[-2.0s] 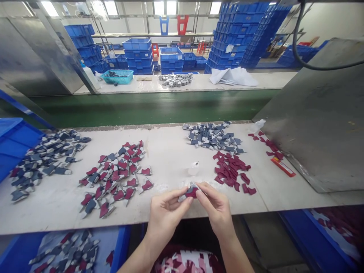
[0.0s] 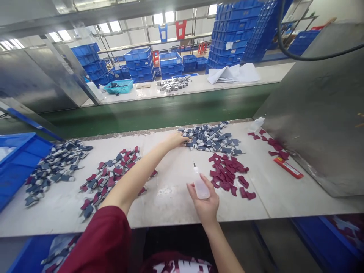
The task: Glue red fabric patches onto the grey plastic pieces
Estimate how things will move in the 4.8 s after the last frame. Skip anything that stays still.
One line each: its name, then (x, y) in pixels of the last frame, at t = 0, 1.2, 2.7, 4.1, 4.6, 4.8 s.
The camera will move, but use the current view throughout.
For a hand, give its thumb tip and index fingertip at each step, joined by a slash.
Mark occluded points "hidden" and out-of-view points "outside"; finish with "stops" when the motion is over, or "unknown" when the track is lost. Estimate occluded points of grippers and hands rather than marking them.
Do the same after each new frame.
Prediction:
clear plastic glue bottle: (201, 186) (201, 206) (202, 208) (198, 203) (204, 204) (207, 194)
grey plastic piece: (187, 141) (176, 192) stops
left hand: (190, 144)/(196, 141) (183, 195)/(183, 189) (184, 195)/(183, 189) (185, 196)/(179, 186) stops
right hand: (197, 185)/(204, 175) (201, 200)/(203, 195) (204, 200)/(205, 199) (198, 196)/(198, 197) (205, 197)/(206, 197) (207, 191)/(216, 191)

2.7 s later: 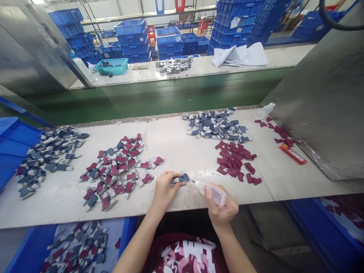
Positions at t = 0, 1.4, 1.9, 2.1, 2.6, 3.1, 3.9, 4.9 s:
clear plastic glue bottle: (213, 193) (209, 189) (214, 189) (217, 180) (194, 160) stops
grey plastic piece: (183, 178) (183, 179) (183, 178) (183, 179) (179, 175) (178, 176) (192, 184) (197, 189)
red fabric patch: hidden hidden hidden hidden hidden (221, 159) (193, 192) (199, 193)
left hand: (191, 181)/(190, 176) (192, 182)/(186, 173) (190, 183)/(186, 174) (190, 182)/(187, 173) (187, 178)/(185, 174) (187, 180)/(184, 174) (200, 190)/(197, 181) (208, 196)/(204, 187)
right hand: (214, 186)/(214, 185) (208, 183)/(207, 183) (214, 183)/(215, 183) (217, 178)/(226, 177) (205, 165)/(215, 151) (227, 155)/(225, 159) (207, 190)/(204, 194) (212, 192)/(210, 187)

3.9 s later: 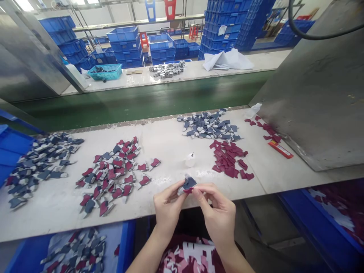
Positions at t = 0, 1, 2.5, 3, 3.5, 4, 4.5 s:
grey plastic piece: (189, 183) (193, 187) (195, 185) (192, 192) (189, 190) (187, 186) (169, 181)
red fabric patch: (189, 190) (196, 191) (194, 190) (193, 191) (190, 190) (188, 189) (171, 184)
left hand: (197, 188)/(193, 180) (204, 192)/(200, 184) (203, 191)/(201, 182) (198, 195)/(199, 183) (195, 192)/(195, 182) (198, 191)/(193, 180) (178, 182)/(178, 175)
right hand: (202, 187)/(200, 191) (208, 189)/(206, 184) (202, 184)/(200, 181) (200, 190)/(199, 184) (202, 190)/(199, 182) (201, 189)/(196, 178) (183, 179)/(180, 178)

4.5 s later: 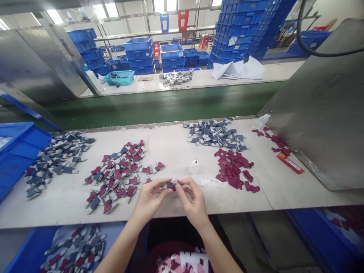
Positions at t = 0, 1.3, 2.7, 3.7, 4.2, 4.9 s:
clear plastic glue bottle: (193, 167) (215, 190) (212, 186) (210, 190) (207, 189) (212, 191)
left hand: (181, 187)/(181, 180) (190, 179)/(193, 178) (191, 182)/(194, 177) stops
right hand: (186, 185)/(183, 183) (214, 185)/(215, 181) (212, 180)/(212, 180) (211, 183)/(210, 182) (208, 182)/(207, 181) (214, 183)/(213, 186)

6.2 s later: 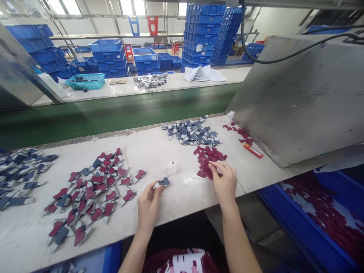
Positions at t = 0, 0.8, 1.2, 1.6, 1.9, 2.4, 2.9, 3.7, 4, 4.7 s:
grey plastic piece: (164, 183) (170, 188) (173, 187) (173, 188) (172, 188) (172, 188) (171, 188) (178, 200) stops
red fabric patch: hidden (209, 168) (202, 175) (186, 181) (185, 181) (175, 190) (174, 190) (180, 204) stops
left hand: (168, 184)/(168, 181) (175, 190)/(174, 185) (177, 189)/(177, 182) (180, 189)/(179, 183) (178, 189)/(178, 184) (178, 191)/(176, 183) (180, 192)/(177, 185) (186, 204)/(185, 194) (189, 207)/(185, 196) (186, 205)/(182, 195)
right hand: (216, 163)/(214, 162) (217, 163)/(217, 166) (212, 170)/(209, 173) (198, 177)/(197, 181) (194, 175)/(195, 173) (185, 187)/(184, 185) (184, 190)/(181, 188) (190, 199)/(185, 194) (192, 200)/(185, 195) (188, 202)/(181, 190)

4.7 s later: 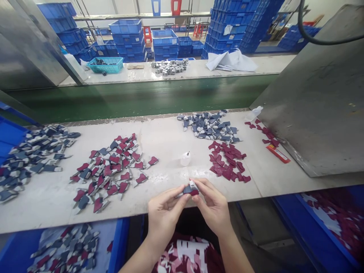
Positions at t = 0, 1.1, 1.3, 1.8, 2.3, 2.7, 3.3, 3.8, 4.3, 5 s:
clear plastic glue bottle: (185, 159) (185, 159) (185, 159) (185, 159) (185, 159) (187, 160) (227, 189) (215, 184) (226, 183) (229, 186)
grey plastic piece: (190, 189) (190, 197) (188, 192) (185, 187) (167, 175) hidden hidden hidden hidden hidden
red fabric patch: (193, 193) (190, 194) (190, 191) (185, 190) (168, 178) hidden hidden hidden hidden hidden
grey plastic piece with red patch: hidden hidden hidden (186, 124) (186, 124) (186, 124) (183, 127) (182, 173) (166, 163) (164, 164)
left hand: (198, 195)/(194, 185) (198, 197)/(199, 189) (197, 196)/(197, 187) (195, 194)/(191, 181) (173, 178)/(174, 172) (153, 137)/(155, 132) (189, 130)/(191, 128) (187, 173)/(189, 171) (170, 163)/(174, 155) (206, 140)/(208, 137)
right hand: (199, 192)/(194, 180) (196, 194)/(196, 194) (198, 192)/(198, 191) (198, 190)/(193, 180) (192, 182)/(189, 174) (183, 172)/(184, 158) (216, 184)/(225, 176) (213, 180)/(215, 176) (227, 179)/(227, 175) (227, 183)/(227, 179)

